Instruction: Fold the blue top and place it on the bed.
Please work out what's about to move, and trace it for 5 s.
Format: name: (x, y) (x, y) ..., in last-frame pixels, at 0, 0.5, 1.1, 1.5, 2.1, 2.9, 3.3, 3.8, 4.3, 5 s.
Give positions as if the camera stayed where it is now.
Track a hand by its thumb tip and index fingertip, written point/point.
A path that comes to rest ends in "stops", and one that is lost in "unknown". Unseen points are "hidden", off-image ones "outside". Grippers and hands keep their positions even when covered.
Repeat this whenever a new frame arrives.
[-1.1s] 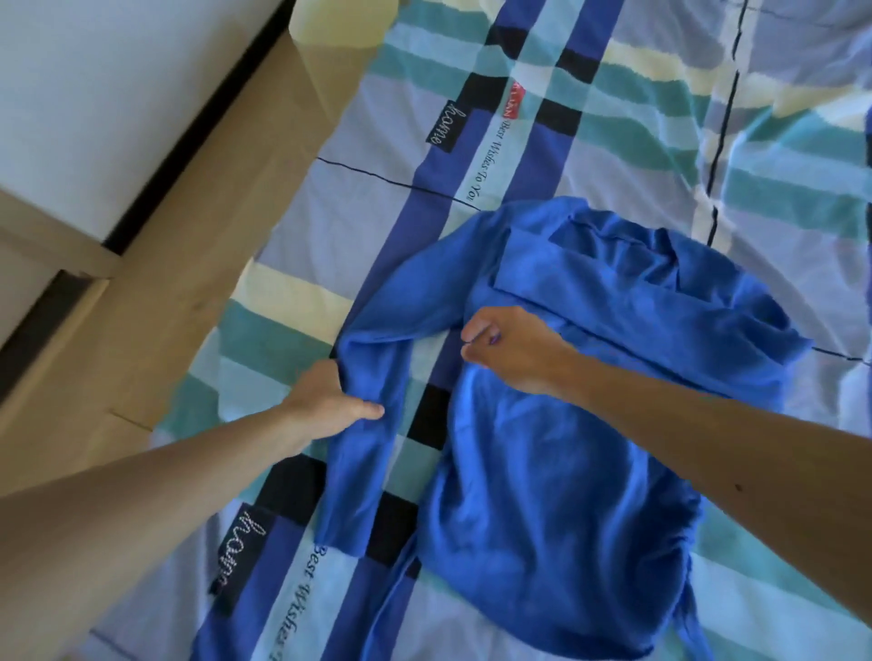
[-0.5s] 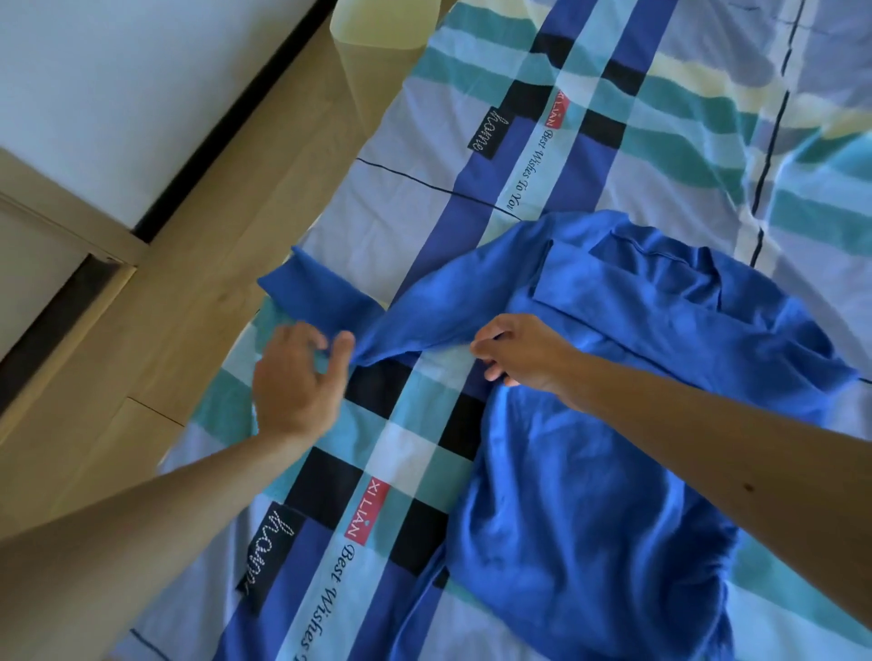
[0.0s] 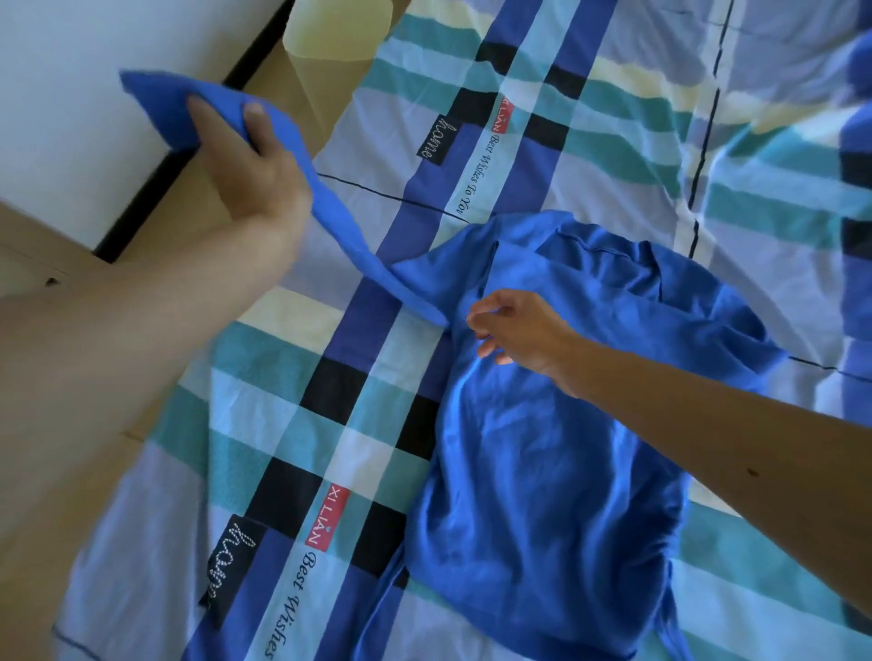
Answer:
blue long-sleeved top: (565, 416) (548, 422) (546, 423) (548, 429) (586, 406) (576, 412) (580, 414) (498, 392) (724, 490) outside
left hand: (237, 107)/(187, 100) (622, 336)/(601, 305) (511, 262)/(506, 238) (541, 278)/(525, 252) (457, 458)/(477, 429) (578, 425)/(567, 340) (576, 333)/(602, 379) (513, 348)/(444, 320) (709, 454)/(686, 431) outside
right hand: (468, 319)/(470, 322) (770, 314)/(713, 343) (690, 340)/(712, 335) (684, 339)/(699, 319) (715, 525)/(743, 506) (683, 416)/(698, 416) (652, 371)/(655, 355) (533, 387)/(565, 382) (795, 511)/(825, 446) outside

